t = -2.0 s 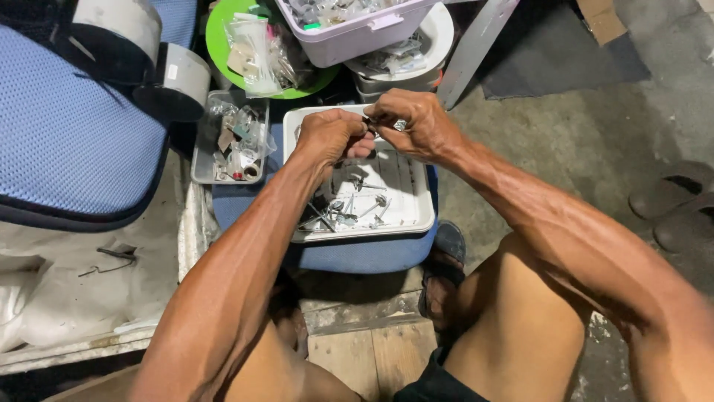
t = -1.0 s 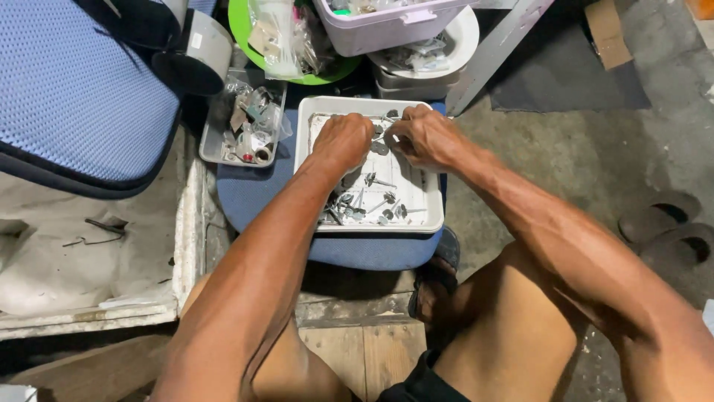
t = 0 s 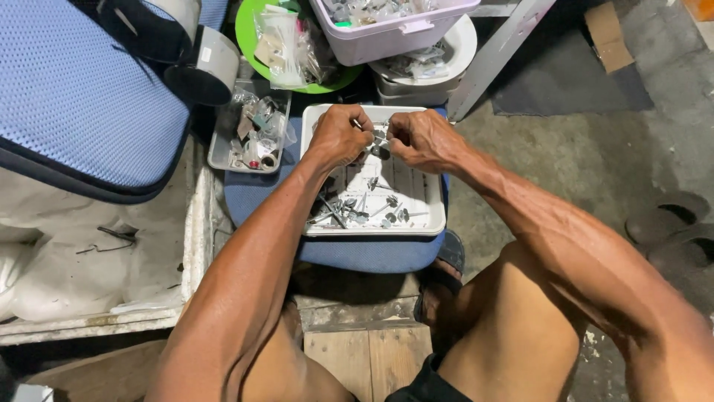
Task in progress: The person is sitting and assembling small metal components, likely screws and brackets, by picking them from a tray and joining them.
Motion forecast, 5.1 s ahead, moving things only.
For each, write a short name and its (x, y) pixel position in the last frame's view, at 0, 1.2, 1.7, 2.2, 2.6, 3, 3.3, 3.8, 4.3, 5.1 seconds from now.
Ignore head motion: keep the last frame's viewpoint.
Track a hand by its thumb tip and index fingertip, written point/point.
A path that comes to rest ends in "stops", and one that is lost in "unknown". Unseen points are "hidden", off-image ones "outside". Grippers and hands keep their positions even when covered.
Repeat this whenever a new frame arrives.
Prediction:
silver roofing nail: hidden hidden hidden (402, 135) (392, 129) (385, 125) (400, 150) hidden hidden hidden
silver roofing nail: hidden hidden hidden hidden hidden hidden hidden hidden (413, 137) (396, 153)
left hand: (365, 139)/(370, 133) (359, 149)/(374, 144) (375, 151)/(378, 155) (378, 132)/(382, 128) (380, 131)/(386, 128) (382, 124)/(385, 118) (389, 144)/(390, 143) (369, 162)/(371, 157) (371, 159)/(372, 156) (375, 146)/(380, 145)
right hand: (392, 143)/(398, 145) (420, 152)/(416, 149) (416, 146)/(419, 144) (406, 141)/(412, 140) (394, 135)/(404, 146) (391, 133)/(387, 112) (400, 152)/(402, 145) (427, 171)/(412, 157) (416, 144)/(409, 140) (407, 159)/(398, 157)

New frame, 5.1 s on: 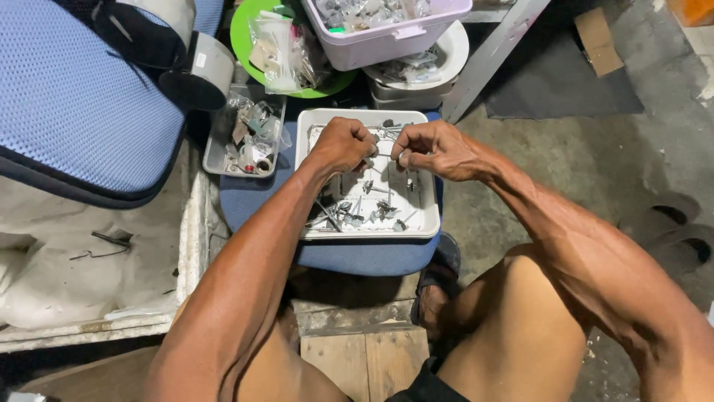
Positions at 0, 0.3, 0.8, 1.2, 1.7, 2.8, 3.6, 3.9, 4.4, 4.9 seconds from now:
silver roofing nail: hidden hidden hidden hidden hidden (396, 127) (372, 114) (356, 126) hidden hidden
left hand: (369, 150)/(374, 149) (373, 153)/(377, 150) (382, 146)/(386, 142) (343, 159)/(350, 156) (343, 157)/(348, 155) (374, 133)/(376, 134) (367, 118)/(370, 117) (347, 122)/(354, 120) (330, 148)/(331, 146) (341, 156)/(340, 159)
right hand: (400, 162)/(392, 161) (399, 159)/(391, 158) (397, 155)/(397, 151) (421, 140)/(419, 136) (403, 142)/(400, 133) (403, 129)/(393, 126) (379, 125)/(370, 112) (364, 129)/(346, 118) (396, 137)/(391, 136) (421, 160)/(415, 154)

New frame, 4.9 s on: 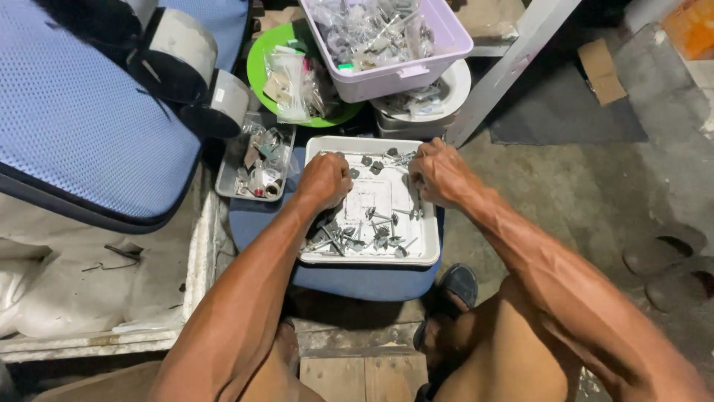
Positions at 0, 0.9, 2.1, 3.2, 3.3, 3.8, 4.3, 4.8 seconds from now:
silver roofing nail: hidden (374, 170) (383, 163) (392, 171) (386, 180) hidden hidden hidden
left hand: (346, 183)/(345, 185) (355, 168)/(360, 165) (354, 167)/(358, 163) (379, 173)/(386, 172) (381, 180)/(387, 178) (337, 187)/(339, 192) (348, 179)/(347, 180) (356, 162)/(356, 164)
right hand: (424, 189)/(418, 183) (382, 181)/(384, 184) (389, 159)/(383, 164) (393, 175)/(392, 172) (391, 181)/(392, 180) (424, 175)/(417, 167) (400, 168)/(397, 169) (405, 151)/(400, 148)

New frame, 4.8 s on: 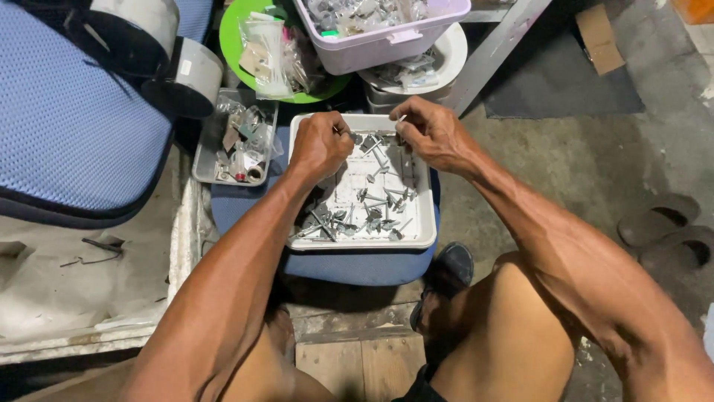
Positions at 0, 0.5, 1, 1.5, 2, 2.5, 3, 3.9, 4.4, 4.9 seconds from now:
silver roofing nail: (400, 121) (365, 144) (363, 143) (360, 147) hidden hidden hidden hidden hidden hidden
silver roofing nail: hidden hidden hidden hidden hidden hidden (363, 151) (362, 156) (362, 142) (379, 158)
dark rubber washer: hidden hidden hidden hidden hidden hidden (342, 148) (345, 152) (357, 142) hidden
left hand: (346, 138)/(347, 140) (345, 138)/(352, 136) (356, 141)/(362, 142) (355, 140)/(358, 136) (324, 181)/(324, 176) (326, 163)/(325, 167) (330, 146)/(335, 144) (337, 151)/(340, 153) (355, 143)/(355, 139) (369, 154)/(372, 152)
right hand: (400, 124)/(394, 121) (370, 149)/(372, 153) (372, 147)/(371, 150) (364, 138)/(363, 135) (380, 161)/(378, 160) (374, 162)/(373, 154) (372, 154)/(360, 150) (368, 158)/(361, 153) (367, 147)/(362, 135) (386, 164)/(395, 159)

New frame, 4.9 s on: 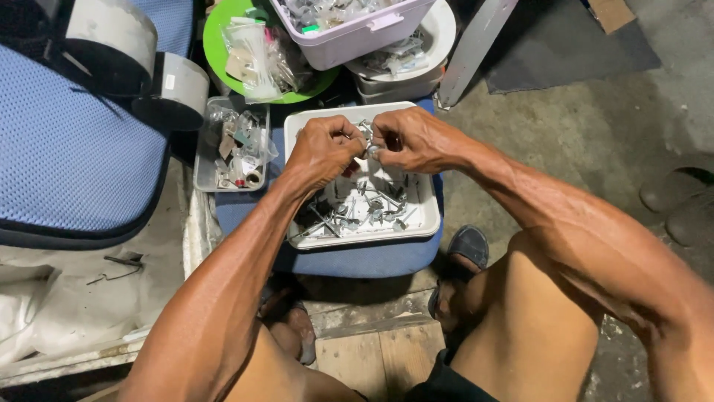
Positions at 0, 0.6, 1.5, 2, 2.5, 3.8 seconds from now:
left hand: (361, 146)/(364, 144) (346, 140)/(350, 134) (350, 122)/(356, 124) (366, 126)/(374, 128) (346, 136)/(351, 136) (383, 122)/(386, 123)
right hand: (379, 155)/(388, 148) (391, 167)/(385, 160) (388, 129)/(376, 126) (383, 133)/(376, 119) (406, 163)/(402, 158) (403, 135)/(408, 136)

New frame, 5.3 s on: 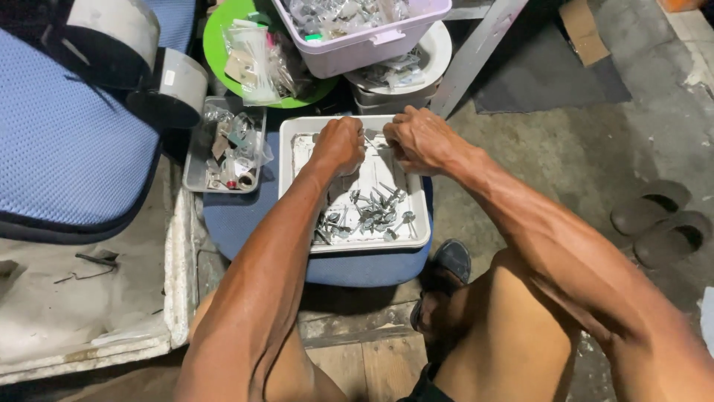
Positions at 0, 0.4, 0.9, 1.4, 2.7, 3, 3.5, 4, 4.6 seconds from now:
silver roofing nail: (374, 145) (378, 138) (373, 128) (381, 141) (364, 135) hidden hidden hidden hidden
silver roofing nail: hidden hidden hidden hidden hidden (360, 134) (361, 111) (361, 125) (347, 129)
left hand: (358, 152)/(362, 147) (359, 139)/(365, 131) (366, 127)/(372, 120) (368, 145)/(378, 138) (358, 135)/(363, 128) (336, 136)/(343, 135) (327, 137)/(334, 136) (339, 141)/(343, 141) (342, 132)/(346, 132)
right hand: (401, 155)/(398, 148) (392, 154)/(394, 151) (381, 138)/(376, 113) (392, 146)/(387, 137) (363, 130)/(366, 140) (369, 137)/(371, 135) (359, 122)/(358, 121) (357, 130)/(357, 126) (351, 126)/(335, 120)

